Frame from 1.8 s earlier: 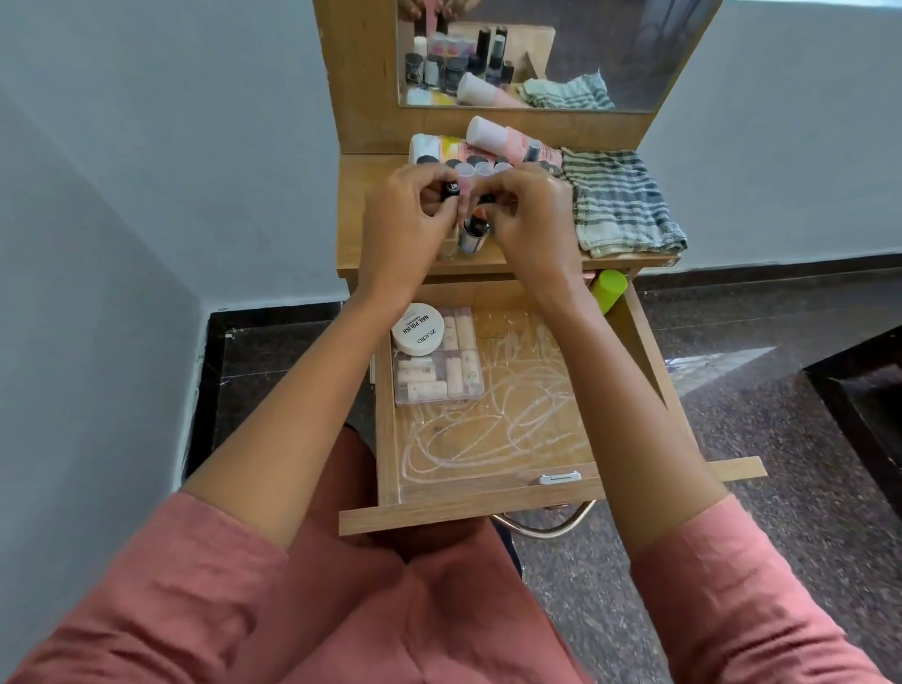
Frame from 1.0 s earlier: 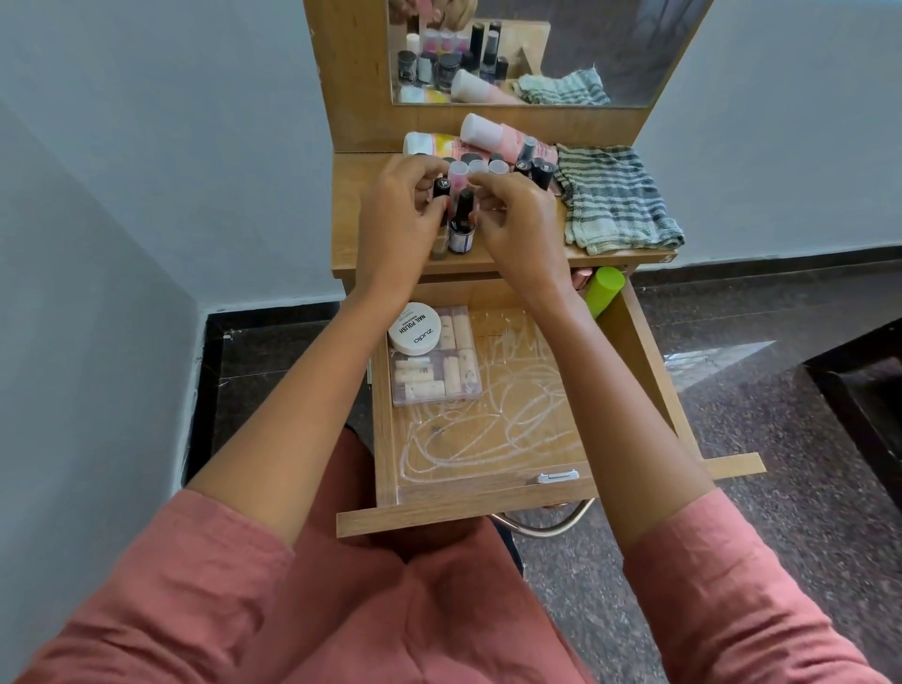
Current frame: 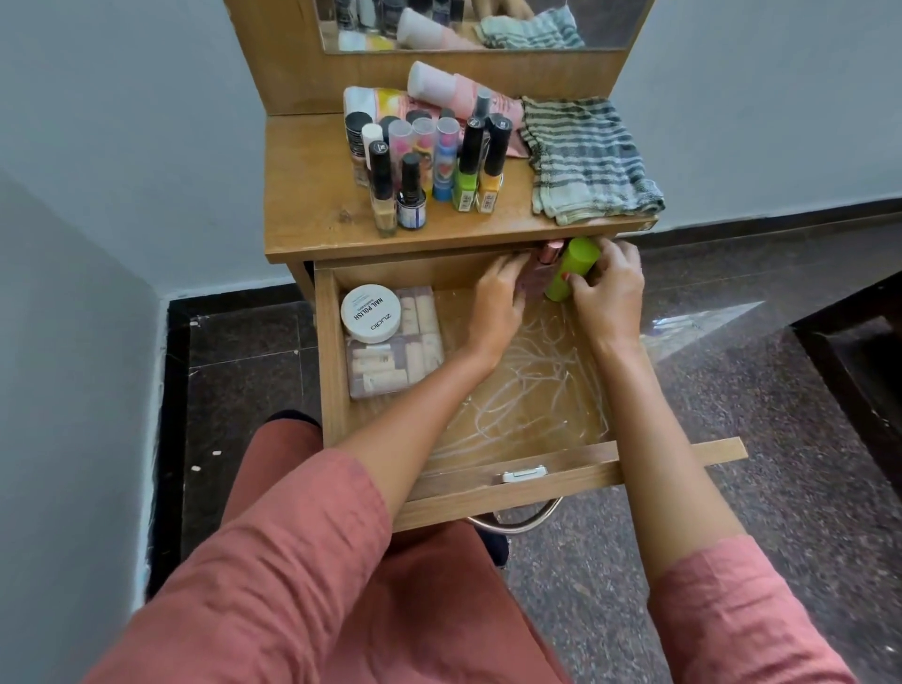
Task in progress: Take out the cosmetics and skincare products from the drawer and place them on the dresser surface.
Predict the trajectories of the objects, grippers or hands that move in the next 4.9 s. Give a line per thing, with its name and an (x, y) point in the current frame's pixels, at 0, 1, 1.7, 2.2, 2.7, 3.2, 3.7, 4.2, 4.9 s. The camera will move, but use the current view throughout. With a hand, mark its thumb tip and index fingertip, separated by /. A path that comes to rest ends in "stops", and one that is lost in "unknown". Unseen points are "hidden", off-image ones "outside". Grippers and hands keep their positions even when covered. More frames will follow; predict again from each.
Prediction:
lime green bottle: (571, 268) (565, 269) (531, 185) (529, 168) stops
pink perfume bottle: (538, 272) (516, 270) (450, 181) (453, 183) stops
left hand: (515, 291)/(519, 251) (529, 270)/(519, 259) (469, 185)/(445, 180) (451, 200)/(433, 162) (444, 218)/(433, 168) (436, 221)/(427, 162) (406, 332)/(406, 307) (423, 375)/(365, 322) (421, 375)/(355, 332)
right hand: (570, 276)/(592, 238) (555, 261)/(584, 216) (519, 169)/(553, 132) (520, 150)/(550, 112) (517, 171)/(556, 105) (525, 200)/(575, 121) (486, 313)/(480, 304) (416, 344)/(439, 334) (421, 327)/(435, 336)

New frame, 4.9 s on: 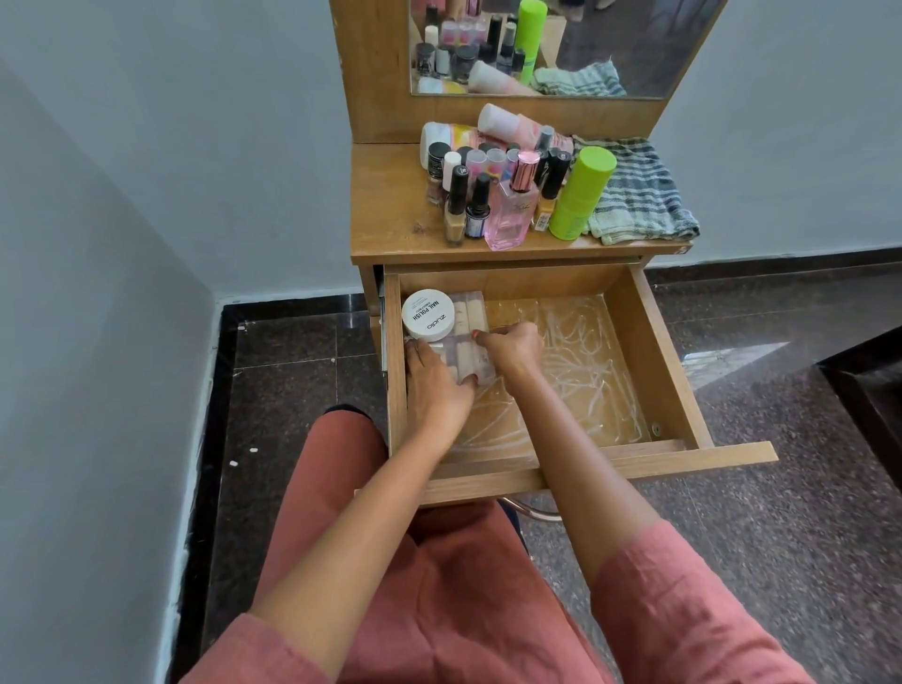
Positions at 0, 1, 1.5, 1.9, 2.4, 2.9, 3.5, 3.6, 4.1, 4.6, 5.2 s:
clear plastic box of false nails: (461, 343) (486, 373) (498, 374) (496, 362) (411, 317) (368, 257) (375, 196) (375, 192) stops
round white jar: (428, 313) (460, 339) (475, 339) (473, 320) (379, 272) (330, 219) (344, 159) (346, 155) (352, 148) stops
left hand: (472, 372)/(414, 331) (454, 349)/(445, 350) (466, 349)/(459, 346) (459, 329)/(441, 320) (364, 285)/(352, 280) (324, 227)/(320, 240) (334, 167)/(331, 174) (336, 161)/(332, 169) (341, 155)/(344, 161) (326, 194)/(331, 173) (519, 290)/(527, 271)
right hand: (472, 331)/(483, 341) (496, 366)/(517, 362) (522, 364)/(532, 362) (527, 352)/(534, 352) (444, 300)/(449, 303) (362, 311)/(403, 255) (414, 241)/(404, 220) (416, 235)/(405, 213) (411, 240)/(407, 198) (425, 267)/(418, 246) (572, 292)/(565, 279)

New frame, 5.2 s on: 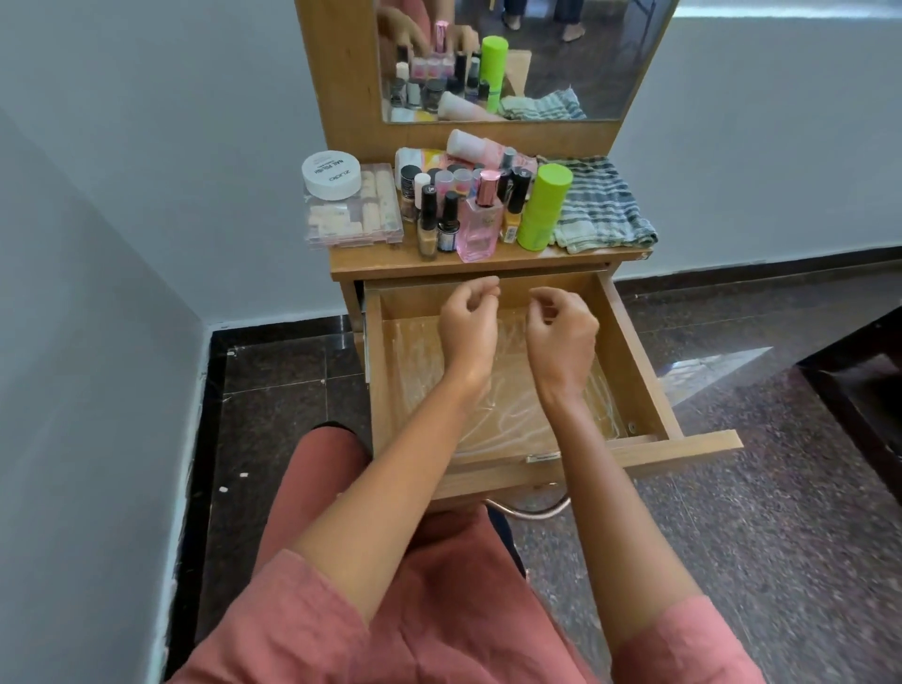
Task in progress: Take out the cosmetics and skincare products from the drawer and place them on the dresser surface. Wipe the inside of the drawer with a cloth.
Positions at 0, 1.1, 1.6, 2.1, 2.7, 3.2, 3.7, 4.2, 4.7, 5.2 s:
striped cloth: (599, 205) (597, 198) (613, 216) (630, 260) (596, 346) (508, 353) (498, 363) (505, 363) (501, 352) (455, 349)
left hand: (490, 298)/(497, 280) (579, 267)/(567, 240) (571, 276)/(569, 267) (595, 251)/(605, 260) (562, 299)/(571, 304) (486, 333)/(476, 321) (445, 334)/(449, 321) (400, 327)/(374, 288) (392, 327)/(373, 294) (385, 328)/(375, 294)
right hand: (539, 297)/(533, 286) (625, 224)/(637, 231) (647, 238)/(657, 235) (667, 297)/(656, 259) (619, 342)/(609, 337) (538, 365)/(536, 323) (494, 361)/(512, 324) (458, 373)/(490, 325) (461, 349)/(478, 317) (411, 358)/(414, 321)

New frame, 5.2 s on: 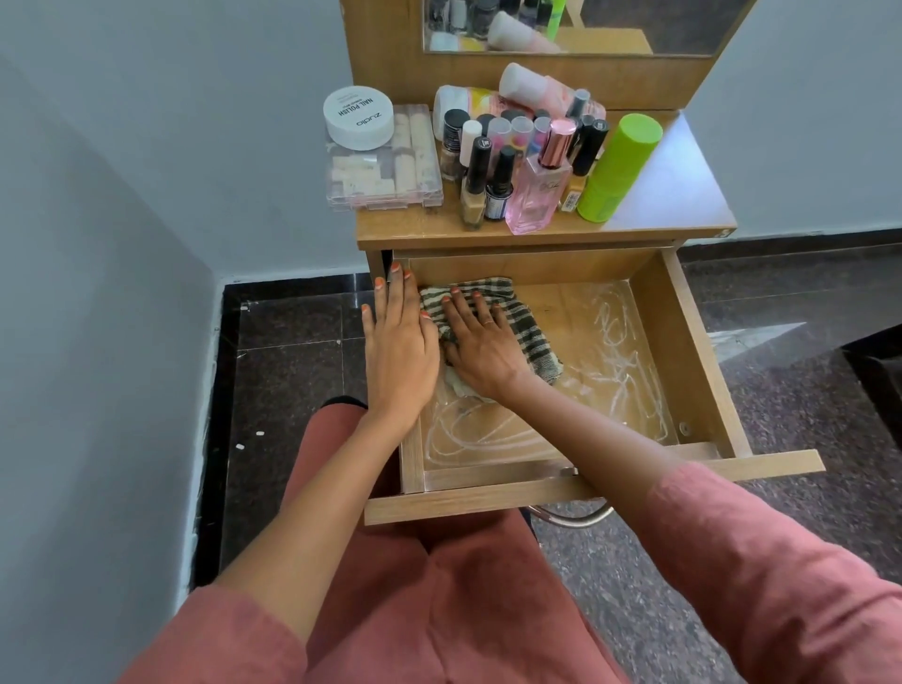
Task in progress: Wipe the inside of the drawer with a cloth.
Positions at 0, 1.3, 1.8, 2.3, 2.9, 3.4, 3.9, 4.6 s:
striped cloth: (493, 330) (496, 338) (508, 372) (489, 336) (565, 335) (601, 340) (594, 355) (608, 330)
right hand: (443, 337)/(447, 294) (425, 333)/(425, 289) (457, 403)/(429, 368) (435, 337)/(429, 293) (525, 325)/(530, 287) (571, 310)/(604, 281) (575, 327)/(614, 301) (592, 309)/(597, 291)

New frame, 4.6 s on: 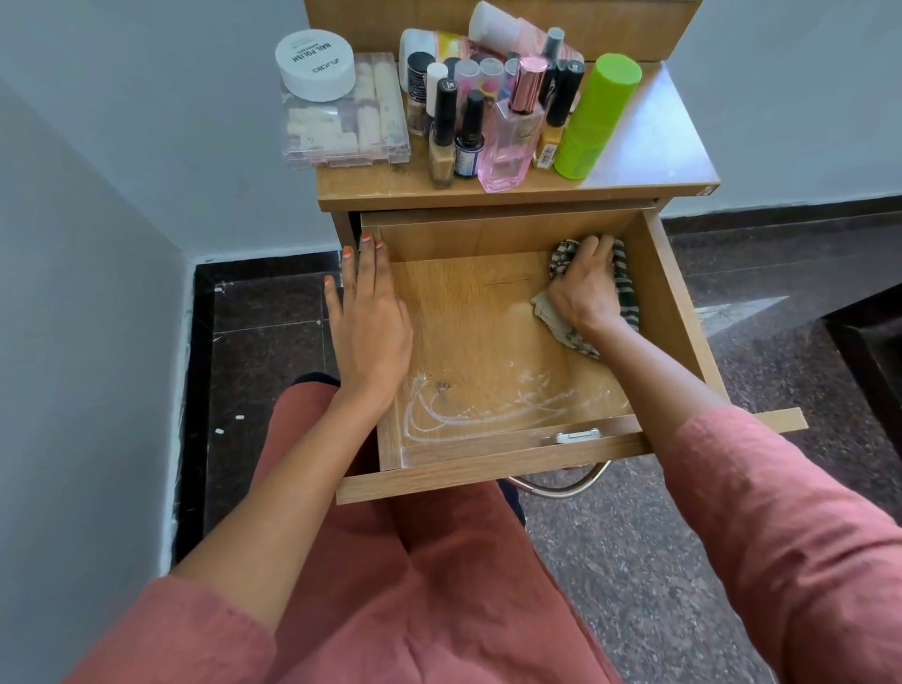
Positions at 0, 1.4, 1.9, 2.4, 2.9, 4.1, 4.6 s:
striped cloth: (589, 298) (590, 323) (572, 307) (459, 310) (471, 366) (474, 382) (471, 364)
right hand: (572, 275)/(578, 257) (594, 282)/(606, 269) (542, 283)/(564, 250) (408, 325)/(399, 274) (453, 394)/(422, 403) (441, 412)/(417, 434) (446, 352)/(413, 361)

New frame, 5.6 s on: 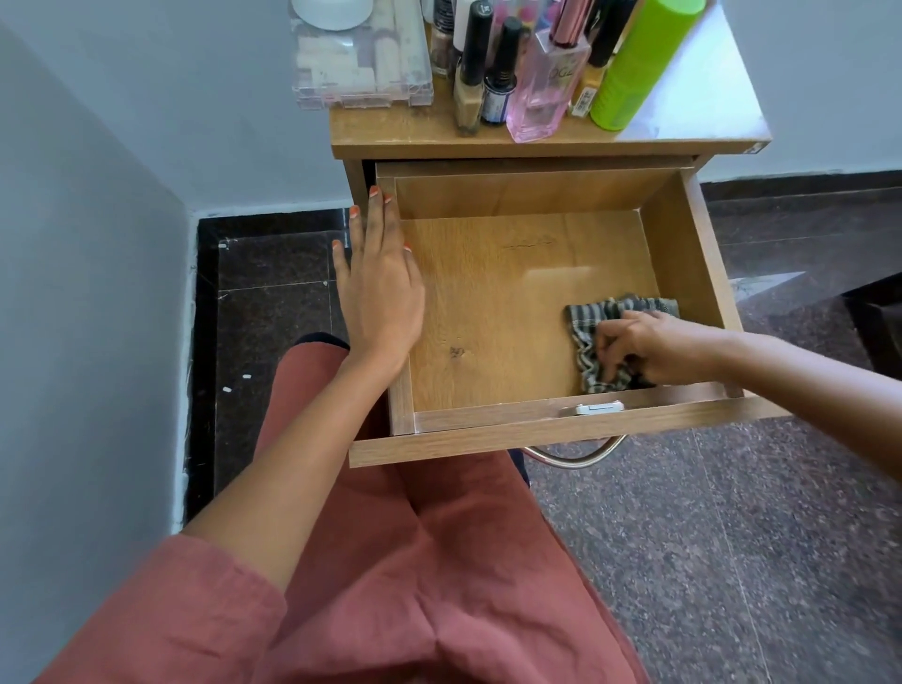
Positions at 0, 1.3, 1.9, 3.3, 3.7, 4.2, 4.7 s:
striped cloth: (617, 338) (600, 304) (567, 318) (507, 360) (500, 358) (612, 357) (599, 293)
right hand: (630, 363)/(596, 379) (598, 263)/(595, 234) (569, 319)/(528, 278) (517, 329)/(533, 315) (516, 342)/(519, 306) (642, 342)/(626, 314) (617, 280)/(577, 243)

